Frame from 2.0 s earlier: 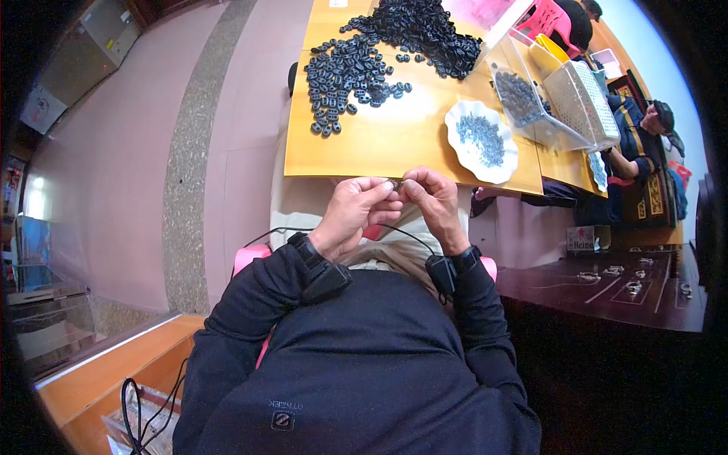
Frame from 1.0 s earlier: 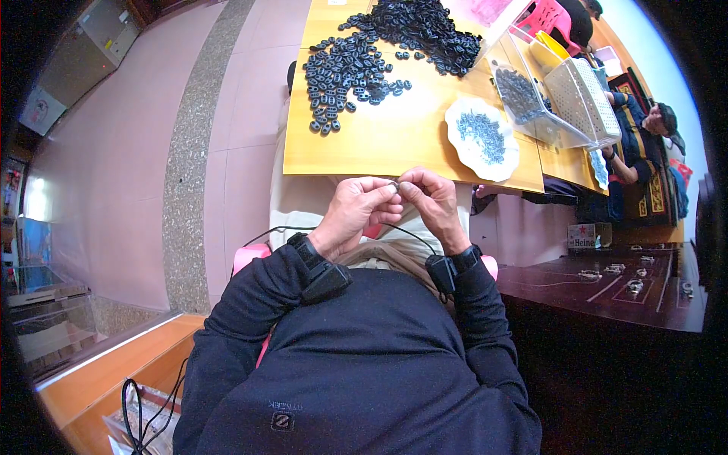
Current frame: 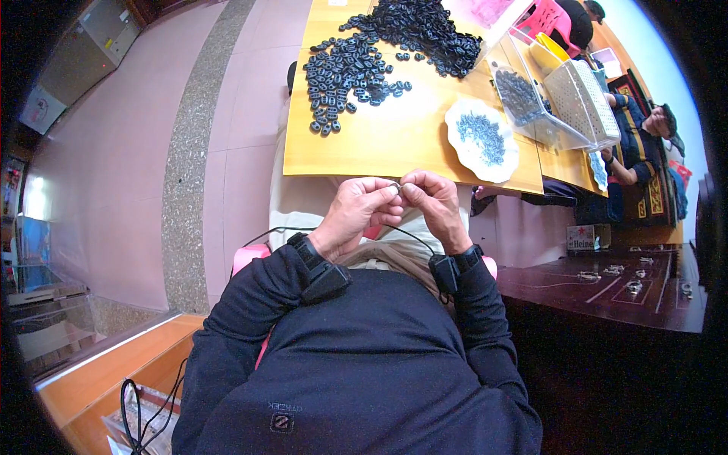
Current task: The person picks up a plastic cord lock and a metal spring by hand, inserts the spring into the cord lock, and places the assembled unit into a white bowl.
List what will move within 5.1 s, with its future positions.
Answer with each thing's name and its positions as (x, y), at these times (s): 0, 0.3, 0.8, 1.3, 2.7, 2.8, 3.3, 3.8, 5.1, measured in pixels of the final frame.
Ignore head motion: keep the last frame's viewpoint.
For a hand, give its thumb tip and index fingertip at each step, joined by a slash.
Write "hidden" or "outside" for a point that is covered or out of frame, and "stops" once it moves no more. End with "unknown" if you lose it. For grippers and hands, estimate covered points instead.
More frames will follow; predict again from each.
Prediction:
black plastic cord lock plunger: (396, 184) (395, 185) (396, 186) (396, 189) (394, 186) (395, 187) (394, 192) (396, 187) (378, 163)
right hand: (406, 188)/(402, 188) (404, 187)/(401, 188) (405, 188)/(401, 188) (405, 190)/(401, 191) (405, 186)/(401, 189) (404, 188)/(401, 190) (403, 194)/(402, 193) (407, 188)/(403, 188) (391, 133)/(386, 131)

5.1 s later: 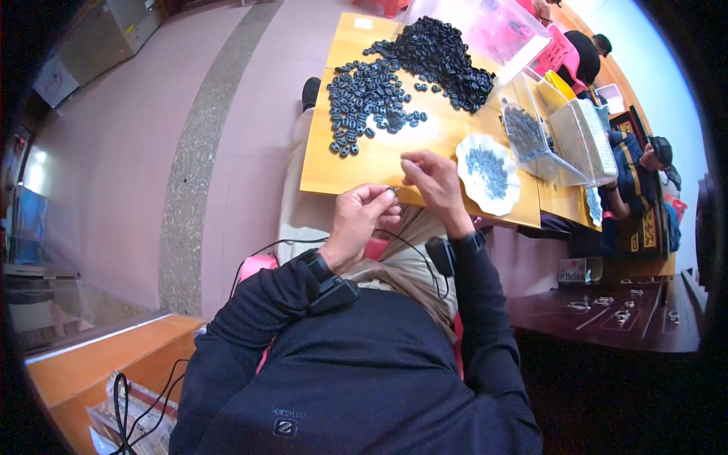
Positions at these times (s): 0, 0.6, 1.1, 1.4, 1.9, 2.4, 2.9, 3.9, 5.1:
black plastic cord lock plunger: (392, 189) (369, 174) (377, 181) (382, 183) (382, 184) (379, 183) (382, 184) (386, 191) (391, 194)
black oval cord lock housing: hidden (378, 144) (402, 172) (396, 185) (390, 188) (393, 188) (395, 192) stops
left hand: (389, 193)/(394, 194) (368, 177)/(372, 178) (377, 184)/(382, 184) (379, 186)/(385, 184) (377, 188)/(383, 186) (375, 186)/(382, 184) (379, 187)/(384, 186) (381, 193)/(385, 192) (385, 196)/(387, 197)
right hand: (407, 162)/(402, 159) (381, 145)/(381, 141) (401, 178)/(404, 167) (395, 192)/(393, 182) (392, 193)/(389, 181) (398, 194)/(391, 182) (397, 199)/(391, 184) (404, 199)/(398, 184) (400, 203)/(395, 187)

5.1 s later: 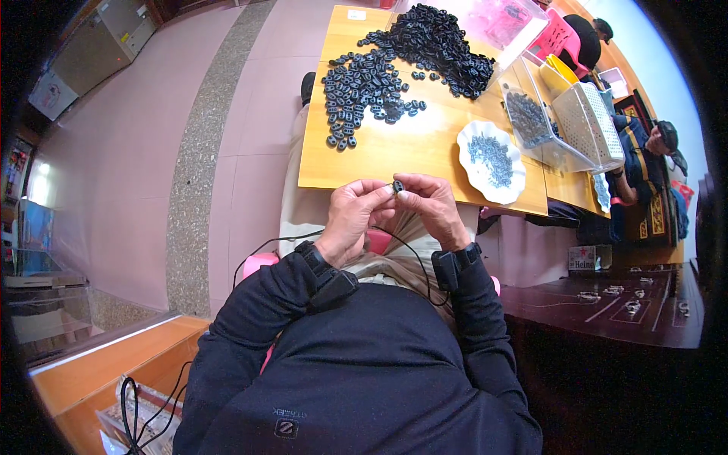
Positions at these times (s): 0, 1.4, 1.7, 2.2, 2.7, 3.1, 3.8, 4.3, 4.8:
black oval cord lock housing: (398, 185) (403, 190) (401, 185) (403, 198) (403, 196) (407, 197) (485, 170) (509, 163) hidden
left hand: (385, 188)/(388, 188) (395, 191)/(394, 190) (389, 185)/(396, 186) (393, 195)/(400, 196) (392, 194)/(399, 197) (394, 196)/(401, 199) (390, 194)/(394, 195) stops
right hand: (401, 195)/(395, 178) (402, 198)/(396, 182) (403, 193)/(395, 177) (401, 207)/(400, 187) (406, 205)/(404, 191) (410, 206)/(407, 190) (485, 175)/(485, 162) (507, 167)/(509, 156) (567, 146)/(571, 136)

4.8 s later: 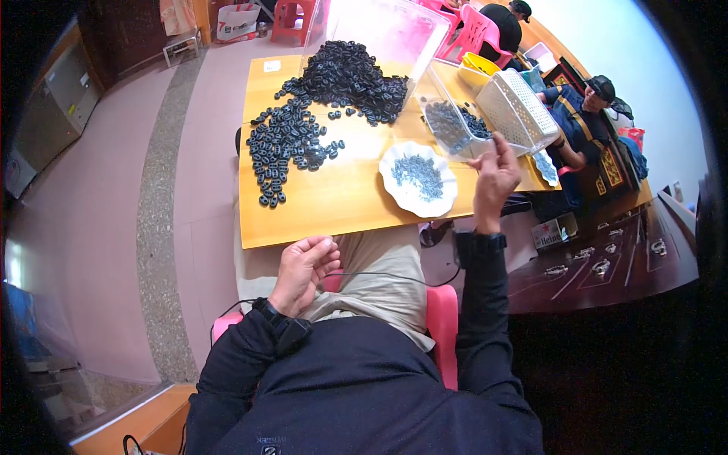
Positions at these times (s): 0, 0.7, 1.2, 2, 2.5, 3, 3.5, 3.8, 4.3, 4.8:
right hand: (487, 143)/(490, 132) (517, 112)/(518, 105) (514, 114)/(516, 107) (496, 114)/(501, 111) (349, 163)/(349, 155) (333, 162)/(334, 152) (334, 158)/(330, 143) (332, 158)/(328, 147) (331, 160)/(327, 154) (331, 167)/(329, 165)

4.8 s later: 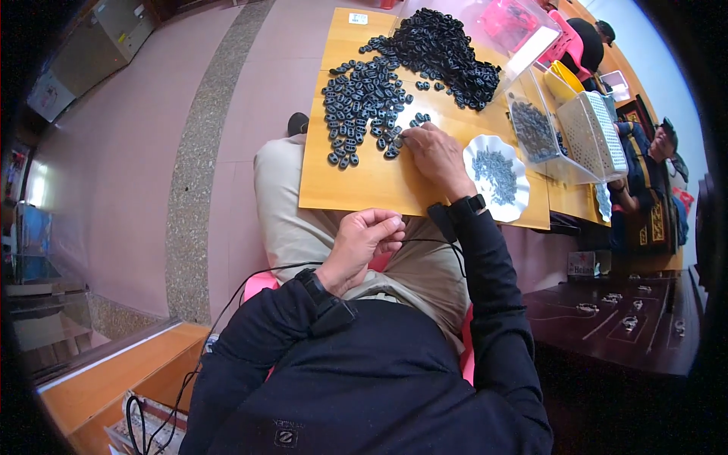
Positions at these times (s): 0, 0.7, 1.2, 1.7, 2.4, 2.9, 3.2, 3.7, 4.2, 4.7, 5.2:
black plastic cord lock plunger: (402, 136) (393, 203) (391, 210) (395, 213) (399, 219) (401, 219) (402, 220) (416, 230) stops
small metal spring: hidden hidden hidden hidden hidden (495, 182) (493, 183) (430, 223) (416, 233) hidden hidden
left hand: (394, 220)/(398, 220) (391, 209)/(397, 206) (387, 212)/(392, 213) (391, 215)/(395, 216) (392, 218)/(396, 219) (394, 219)/(397, 220) (396, 222)/(399, 222) (411, 232)/(417, 230) (410, 229)/(415, 234) stops
right hand: (411, 140)/(409, 137) (403, 204)/(398, 214) (408, 217)/(406, 216) (493, 194)/(492, 190) (487, 187)/(484, 184) (497, 185)/(497, 181) (497, 185)/(497, 184) (436, 226)/(433, 226) (419, 236)/(418, 235) stops

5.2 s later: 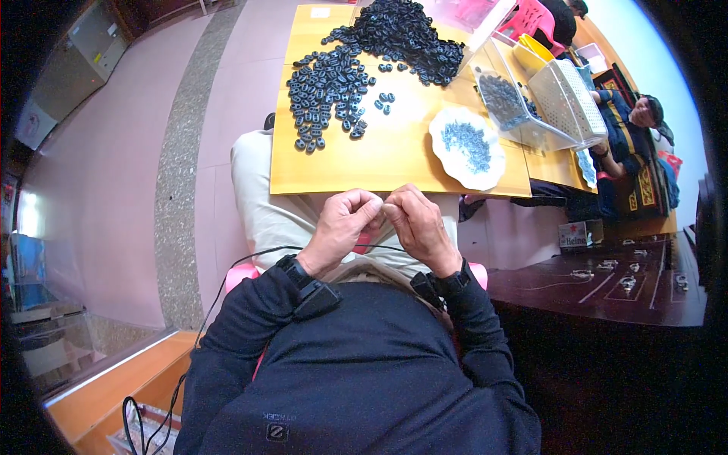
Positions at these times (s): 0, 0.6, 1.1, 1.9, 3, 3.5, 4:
right hand: (389, 207)/(393, 205) (391, 209)/(393, 208) (393, 211)/(396, 212) (387, 209)/(388, 210) (393, 203)/(388, 221) (389, 211)/(392, 211) (390, 212)/(390, 209)

